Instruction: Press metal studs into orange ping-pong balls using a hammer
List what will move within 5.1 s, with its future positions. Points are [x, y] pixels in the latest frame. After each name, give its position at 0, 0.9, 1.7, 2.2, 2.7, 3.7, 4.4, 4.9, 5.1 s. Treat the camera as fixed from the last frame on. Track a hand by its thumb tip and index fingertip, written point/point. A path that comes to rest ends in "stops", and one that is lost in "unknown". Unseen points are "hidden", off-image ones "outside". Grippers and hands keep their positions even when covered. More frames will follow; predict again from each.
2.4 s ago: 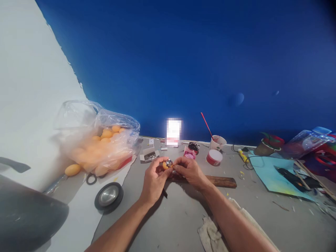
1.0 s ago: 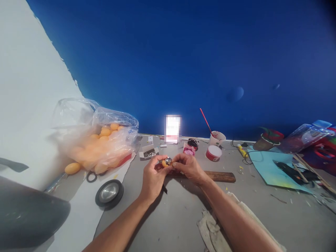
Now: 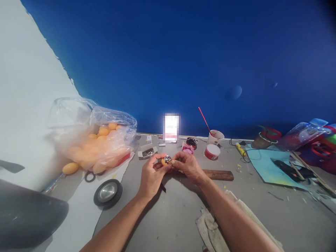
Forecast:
orange ping-pong ball with metal studs: [166, 161] [167, 162] [168, 161] [160, 156] [149, 151] [158, 159] stops
claw hammer with wooden handle: [203, 174] [203, 174] [203, 174] [203, 174] [198, 176] [196, 172] [195, 170] [195, 173] [195, 170]
left hand: [173, 165]/[165, 157] [173, 166]/[167, 157] [170, 163]/[169, 155] [164, 160]/[159, 151] [154, 153]/[147, 147] [161, 163]/[159, 153] [162, 164]/[157, 156] stops
right hand: [170, 161]/[173, 163] [171, 160]/[175, 163] [170, 163]/[174, 163] [170, 172]/[169, 168] [170, 170]/[172, 170] [176, 159]/[177, 154] stops

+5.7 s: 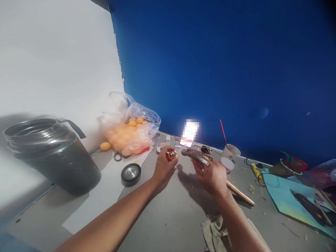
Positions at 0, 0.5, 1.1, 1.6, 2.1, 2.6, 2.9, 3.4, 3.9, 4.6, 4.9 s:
orange ping-pong ball with metal studs: [172, 154] [173, 156] [173, 156] [174, 155] [171, 151] [174, 153] [174, 156] [170, 165] [174, 161] [181, 162] [183, 165]
claw hammer with wooden handle: [215, 174] [212, 175] [211, 175] [215, 175] [217, 178] [216, 180] [215, 183] [215, 185] [217, 187] [223, 192] [223, 192]
left hand: [176, 159]/[174, 150] [177, 160]/[174, 153] [178, 161]/[175, 153] [178, 161]/[176, 152] [175, 155]/[174, 146] [178, 158]/[178, 150] [178, 155]/[179, 153] [170, 148]/[177, 156] [174, 152]/[177, 153] [188, 167]/[185, 164] [189, 168]/[186, 170]
right hand: [196, 160]/[196, 153] [190, 163]/[191, 162] [190, 163]/[191, 161] [192, 163]/[193, 160] [188, 170]/[190, 169] [189, 172]/[190, 170] [188, 173]/[189, 171] [188, 173]/[190, 171] [188, 174]/[190, 170] [194, 171]/[190, 164] [186, 171]/[178, 159]

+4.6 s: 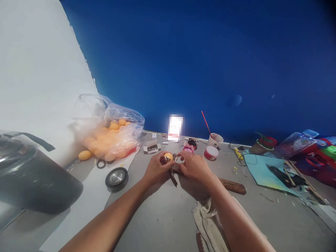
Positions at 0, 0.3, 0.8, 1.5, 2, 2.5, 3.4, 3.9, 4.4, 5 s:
orange ping-pong ball with metal studs: [167, 158] [170, 160] [171, 158] [172, 158] [172, 157] [172, 157] [171, 157] [174, 156] [172, 156] [153, 150]
left hand: [175, 162]/[172, 159] [175, 163]/[174, 165] [170, 154]/[172, 163] [175, 160]/[177, 160] [170, 154]/[175, 160] [171, 154]/[174, 155] [176, 163]/[173, 157] [174, 157]/[177, 156] [171, 154]/[174, 156] [157, 149]/[157, 151]
right hand: [181, 165]/[178, 158] [173, 166]/[164, 156] [170, 165]/[166, 154] [170, 164]/[167, 154] [171, 165]/[167, 153] [172, 165]/[167, 152] [175, 165]/[169, 149] [173, 163]/[169, 154] [170, 162]/[168, 152] [174, 162]/[170, 158]

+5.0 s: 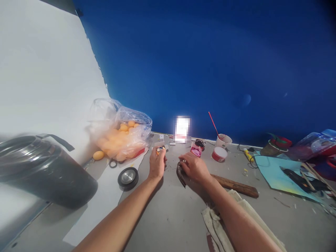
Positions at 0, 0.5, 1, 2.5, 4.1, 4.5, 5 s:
orange ping-pong ball with metal studs: [161, 150] [166, 157] [173, 155] [172, 158] [173, 157] [171, 156] [169, 155]
left hand: [165, 149]/[165, 152] [166, 147]/[169, 152] [177, 153]/[175, 150] [169, 161]/[172, 150] [171, 151]/[173, 152] [173, 154]/[175, 151] [172, 158]/[173, 149]

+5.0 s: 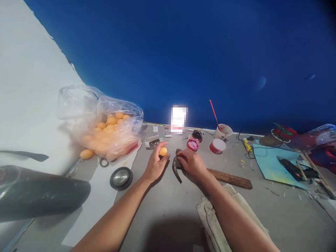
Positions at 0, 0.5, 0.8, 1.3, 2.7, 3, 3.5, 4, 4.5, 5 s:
orange ping-pong ball with metal studs: [163, 152] [167, 153] [170, 154] [174, 158] stops
left hand: [167, 155]/[168, 145] [170, 154]/[172, 147] [173, 154]/[170, 147] [156, 146]/[158, 146] [155, 146]/[157, 149] [156, 145]/[157, 147] [153, 144]/[156, 143] [154, 144]/[156, 142] [160, 146]/[163, 144] [169, 149]/[165, 148]
right hand: [180, 158]/[177, 158] [180, 158]/[177, 158] [175, 161]/[171, 151] [173, 162]/[171, 153] stops

